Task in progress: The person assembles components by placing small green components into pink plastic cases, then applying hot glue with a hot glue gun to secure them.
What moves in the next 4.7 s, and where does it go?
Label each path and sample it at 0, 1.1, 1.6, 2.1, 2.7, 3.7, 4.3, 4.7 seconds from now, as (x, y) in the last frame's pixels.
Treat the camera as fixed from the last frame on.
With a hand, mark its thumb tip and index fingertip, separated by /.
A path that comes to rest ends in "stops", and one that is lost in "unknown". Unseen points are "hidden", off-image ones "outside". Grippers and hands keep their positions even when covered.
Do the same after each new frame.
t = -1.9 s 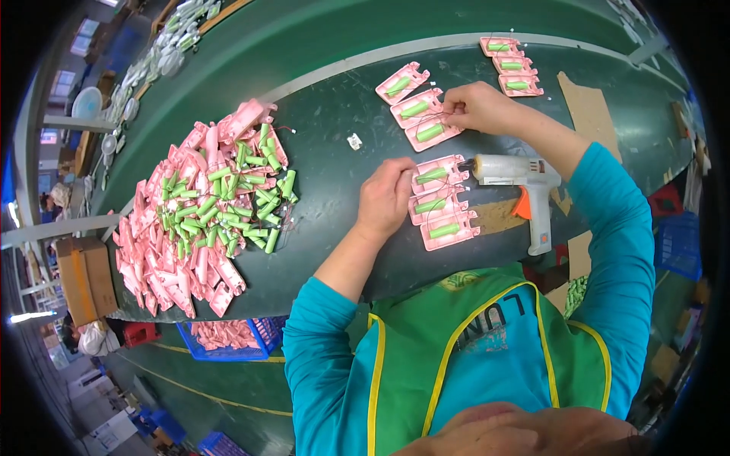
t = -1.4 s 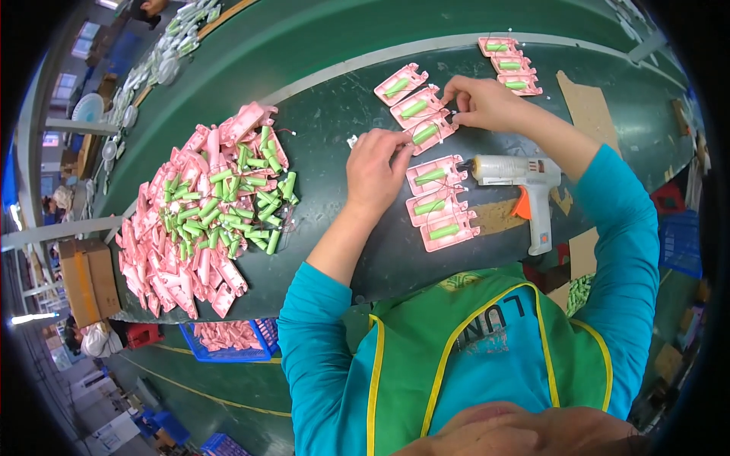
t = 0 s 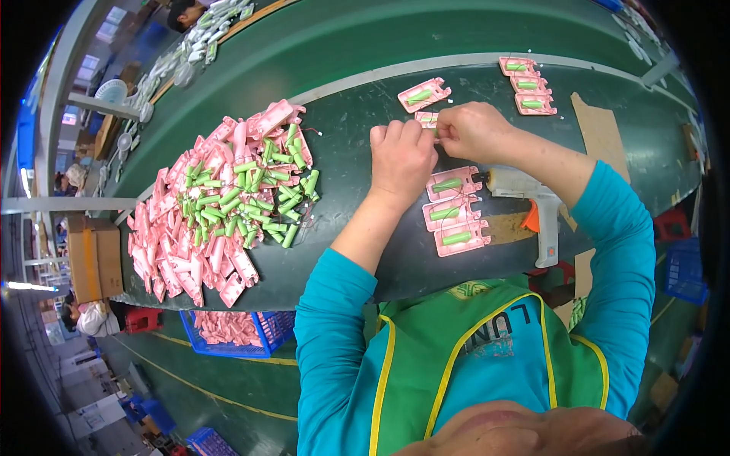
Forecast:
pink case with green battery: (435, 137) (418, 144) (420, 146) (424, 145) (426, 141) (432, 144) (428, 140) (424, 141)
left hand: (425, 145)/(427, 144) (380, 123)/(406, 121) (390, 123)/(405, 130) (395, 124)/(409, 129) (396, 121)/(406, 125) (413, 123)/(415, 125) (388, 116)/(403, 124) (391, 116)/(404, 125)
right hand: (448, 140)/(450, 136) (433, 154)/(431, 147) (436, 150)/(436, 147) (443, 148)/(440, 146) (443, 142)/(443, 140) (447, 151)/(445, 147) (453, 128)/(449, 125) (437, 147)/(433, 142)

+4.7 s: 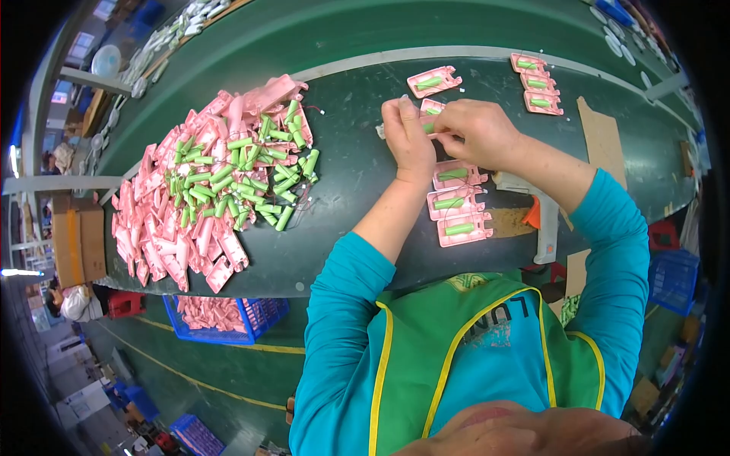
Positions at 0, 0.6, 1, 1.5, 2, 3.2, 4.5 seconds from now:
right hand: (445, 135)/(442, 130) (452, 130)/(448, 127) (457, 129)/(457, 125) (453, 137)/(450, 130) (459, 138)/(464, 131) (455, 138)/(453, 129) (467, 145)/(465, 132)

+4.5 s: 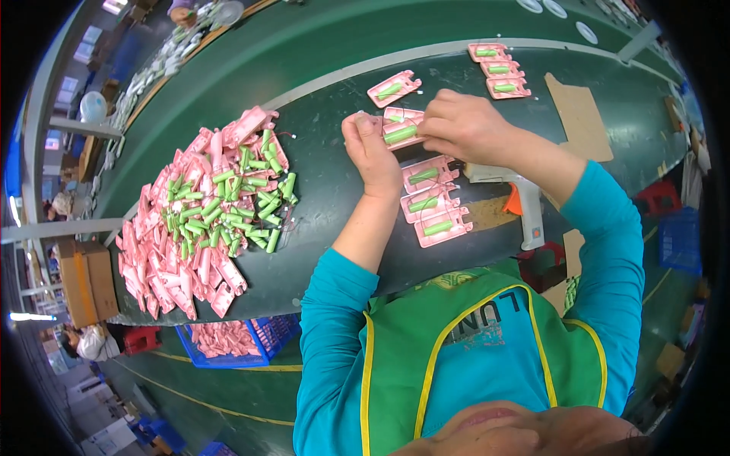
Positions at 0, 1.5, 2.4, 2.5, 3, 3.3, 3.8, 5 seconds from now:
pink case with green battery: (403, 135) (527, 113) stops
pink case with green battery: (428, 174) (431, 176) (432, 175) (431, 174) (407, 157) (387, 150) (371, 147) (351, 140)
pink case with green battery: (429, 204) (429, 204) (429, 204) (429, 204) (429, 204) (429, 204) (429, 204) (379, 174)
left hand: (355, 118)/(369, 121) (400, 157)/(397, 155) (414, 167)/(409, 164) (415, 165)/(409, 162) (386, 145)/(381, 143) (352, 133)/(348, 124) (357, 145)/(352, 139) (277, 147)/(282, 139)
right hand: (432, 145)/(427, 133) (442, 159)/(441, 156) (442, 159)/(442, 156) (438, 157)/(439, 154) (416, 144)/(418, 140) (401, 134)/(405, 132) (389, 136)/(390, 131) (362, 121)/(367, 122)

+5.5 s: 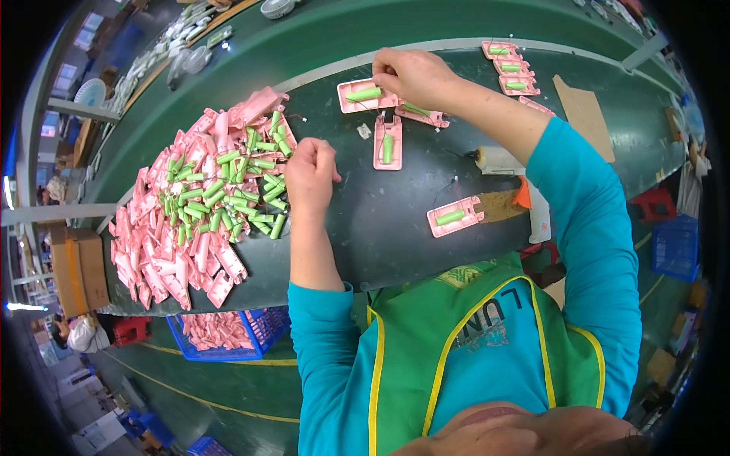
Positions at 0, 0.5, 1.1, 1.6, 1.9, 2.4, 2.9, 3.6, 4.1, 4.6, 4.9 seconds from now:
pink case with green battery: (367, 95) (360, 107) (541, 37) (594, 116) (561, 126) (539, 133) (542, 125) stops
pink case with green battery: (388, 144) (383, 147) (353, 160) (385, 157) (394, 141) (380, 123) (407, 67) (456, 55) (465, 51) stops
white hot glue gun: (519, 174) (519, 174) (519, 174) (519, 174) (519, 174) (519, 174) (519, 174) (534, 186) (620, 196) (641, 183) (635, 187)
left hand: (324, 143)/(331, 147) (397, 158)/(360, 122) (355, 175)/(338, 141) (368, 175)/(357, 139) (376, 165)/(362, 125) (366, 151)/(348, 112) (399, 88)/(383, 55) (449, 68)/(448, 41) (446, 58)/(441, 36) (396, 100)/(395, 91) (402, 97)/(396, 91)
right hand: (379, 80)/(383, 78) (368, 88)/(374, 83) (546, 40)/(533, 40) (584, 126)/(577, 116) (560, 117)/(558, 117) (537, 127)/(537, 128) (569, 135)/(569, 137) (531, 232)/(545, 203) (612, 226)/(590, 190) (636, 209)/(622, 171) (630, 209)/(618, 176)

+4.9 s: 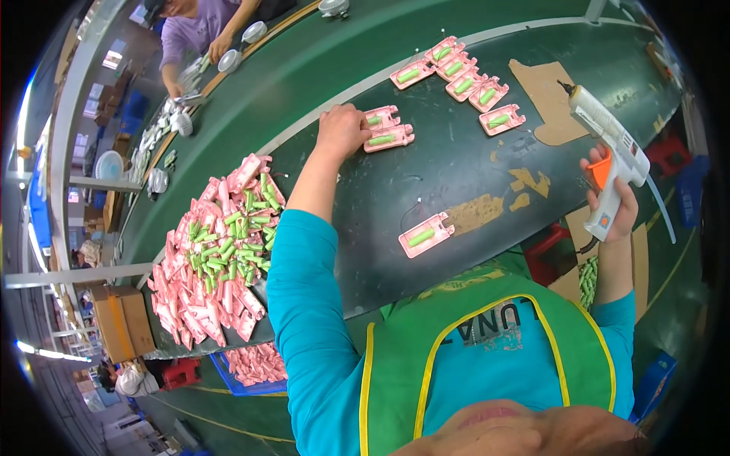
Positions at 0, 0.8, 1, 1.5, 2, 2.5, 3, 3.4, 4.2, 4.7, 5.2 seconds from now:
pink case with green battery: (378, 120) (421, 85) stops
pink case with green battery: (388, 138) (439, 101) stops
pink case with green battery: (425, 235) (425, 235) (425, 235) (443, 207) (458, 122) stops
white hot glue gun: (616, 152) (612, 160) (612, 162) (599, 160) (585, 164) (585, 119) (554, 99) (559, 108) (554, 126) (573, 132) (577, 123)
bunch of empty pink cases: hidden hidden hidden hidden hidden (228, 306) (228, 306) (235, 301) (329, 260) (434, 200) (434, 200)
left hand: (368, 133)/(361, 129) (408, 102)/(409, 87) (397, 175)/(394, 165) (436, 228)/(429, 224) (446, 139)/(443, 134) (309, 270)/(308, 267) (237, 317)/(216, 320) (237, 298)/(217, 302) (361, 264)/(316, 254) (396, 174)/(366, 144) (268, 142)/(254, 141)
right hand: (618, 177)/(599, 145) (614, 193)/(591, 159) (618, 196)/(591, 160) (613, 184)/(578, 158) (596, 189)/(563, 172) (598, 138)/(569, 122) (569, 112)/(544, 100) (571, 123)/(549, 107) (560, 145)/(537, 130) (579, 153)/(560, 137) (586, 155)/(570, 140)

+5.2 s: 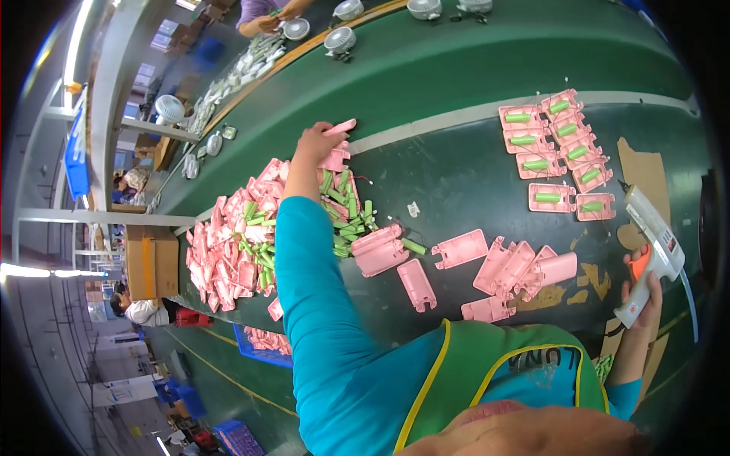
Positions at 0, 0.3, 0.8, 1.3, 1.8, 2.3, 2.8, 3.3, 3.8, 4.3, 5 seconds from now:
white hot glue gun: (658, 243) (652, 240) (652, 259) (661, 271) (650, 251) (651, 241) (656, 241) (662, 248) (673, 254) stops
bunch of empty pink cases: (505, 271) (505, 271) (505, 271) (496, 269) (498, 247) stops
empty pink plastic case: (339, 128) (345, 131) (455, 193) (491, 200) stops
empty pink plastic case: (335, 154) (344, 164) (384, 170) (444, 181) stops
empty pink plastic case: (554, 269) (554, 269) (554, 269) (567, 274) (571, 260) (576, 253) (581, 247) (577, 239) (602, 224) (595, 230) (600, 208)
empty pink plastic case: (536, 271) (536, 271) (536, 271) (547, 280) (557, 288) (555, 286) (556, 289) (583, 275) (615, 273) stops
left hand: (347, 135)/(330, 127) (349, 140)/(333, 128) (427, 183)/(431, 171) (521, 280)/(554, 276) (549, 279)/(564, 270) (547, 265)/(566, 261) (562, 255)/(565, 246) (563, 256)/(562, 250) (591, 238)/(591, 230) (574, 219)/(579, 213) (576, 219)/(575, 219)
right hand: (651, 273)/(643, 246) (646, 269)/(637, 242) (644, 288)/(633, 256) (654, 301)/(643, 263) (647, 270)/(631, 246) (646, 263)/(631, 243) (648, 264)/(635, 241) (654, 272)/(642, 246) (662, 284)/(651, 254) (663, 283)/(651, 257) (662, 278)/(650, 250)

